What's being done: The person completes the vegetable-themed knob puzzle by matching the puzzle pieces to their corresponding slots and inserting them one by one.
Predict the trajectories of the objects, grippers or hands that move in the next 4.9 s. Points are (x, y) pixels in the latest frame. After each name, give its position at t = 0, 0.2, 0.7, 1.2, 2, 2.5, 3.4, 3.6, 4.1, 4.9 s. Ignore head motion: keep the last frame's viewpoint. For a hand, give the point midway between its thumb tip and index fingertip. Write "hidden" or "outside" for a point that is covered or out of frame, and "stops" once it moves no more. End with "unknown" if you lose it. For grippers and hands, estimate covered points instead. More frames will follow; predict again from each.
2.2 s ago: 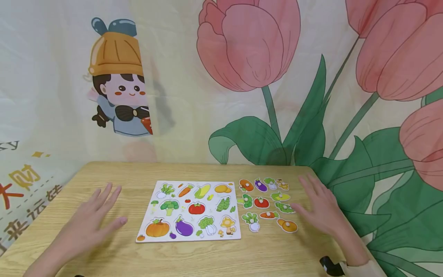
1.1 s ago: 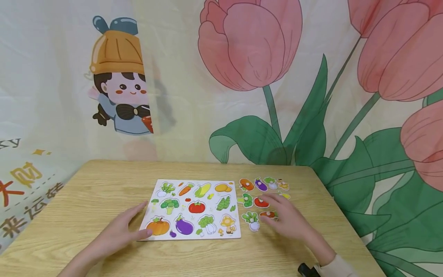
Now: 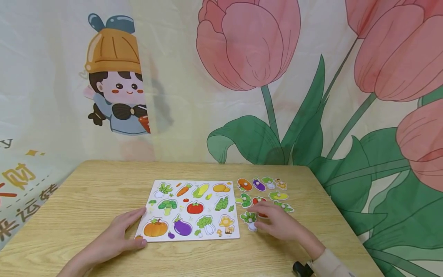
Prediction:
white radish puzzle piece: (250, 221) (250, 221) (249, 222) (250, 221) (243, 216) (211, 204) (170, 193) (164, 192) stops
right hand: (239, 215) (238, 215) (238, 219) (238, 218) (232, 212) (200, 200) (165, 190) (159, 190) (155, 189) (153, 188)

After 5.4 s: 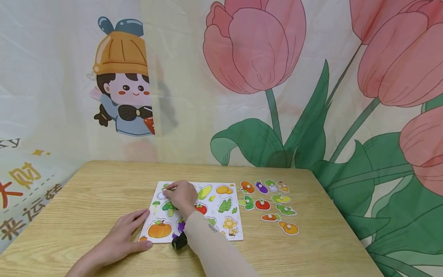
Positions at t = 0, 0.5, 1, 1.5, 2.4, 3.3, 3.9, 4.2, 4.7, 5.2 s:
right hand: (155, 188) (155, 190) (155, 190) (155, 190) (186, 181) (249, 189) (256, 210) (257, 215) stops

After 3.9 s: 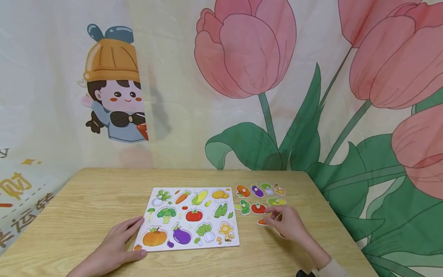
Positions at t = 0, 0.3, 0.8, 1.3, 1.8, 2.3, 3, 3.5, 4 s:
orange carrot puzzle piece: (264, 222) (264, 222) (265, 221) (265, 221) (250, 212) (216, 197) (185, 196) (182, 198) (181, 198)
right hand: (252, 214) (253, 219) (253, 220) (252, 219) (237, 210) (205, 195) (176, 193) (172, 195) (171, 196)

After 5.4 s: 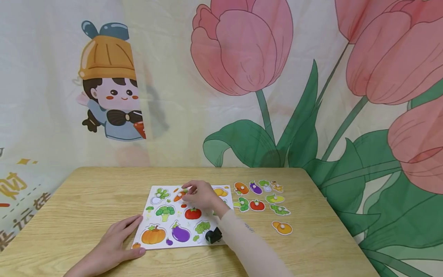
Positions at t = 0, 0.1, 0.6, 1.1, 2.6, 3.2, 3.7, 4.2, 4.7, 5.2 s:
yellow-green corn puzzle piece: (275, 199) (275, 199) (275, 199) hidden (274, 199) (265, 194) (237, 192) (213, 196) (201, 195) (198, 196)
right hand: (173, 191) (176, 188) (199, 182) (238, 188) (263, 197) (253, 192) (227, 190) (202, 193) (192, 191) (190, 193)

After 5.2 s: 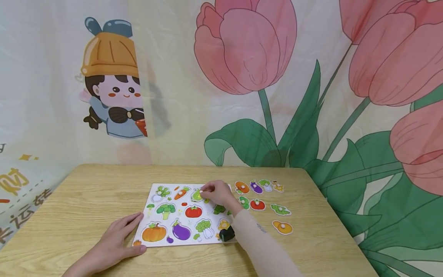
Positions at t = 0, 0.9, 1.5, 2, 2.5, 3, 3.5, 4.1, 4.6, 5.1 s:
right hand: (190, 191) (188, 191) (188, 191) (188, 191) (189, 191) (195, 187) (219, 181) (250, 199) (268, 218) (270, 222)

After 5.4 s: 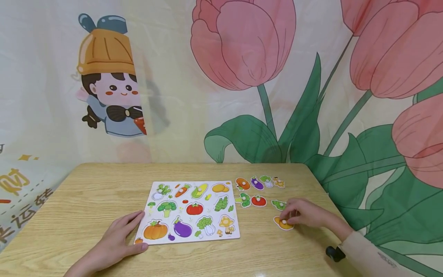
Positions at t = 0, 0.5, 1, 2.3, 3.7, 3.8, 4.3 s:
orange-yellow potato puzzle piece: (284, 222) (284, 222) (283, 223) (282, 225) (222, 190) (222, 190) (220, 187)
right hand: (270, 219) (269, 219) (269, 220) (268, 222) (214, 188) (212, 188) (210, 185)

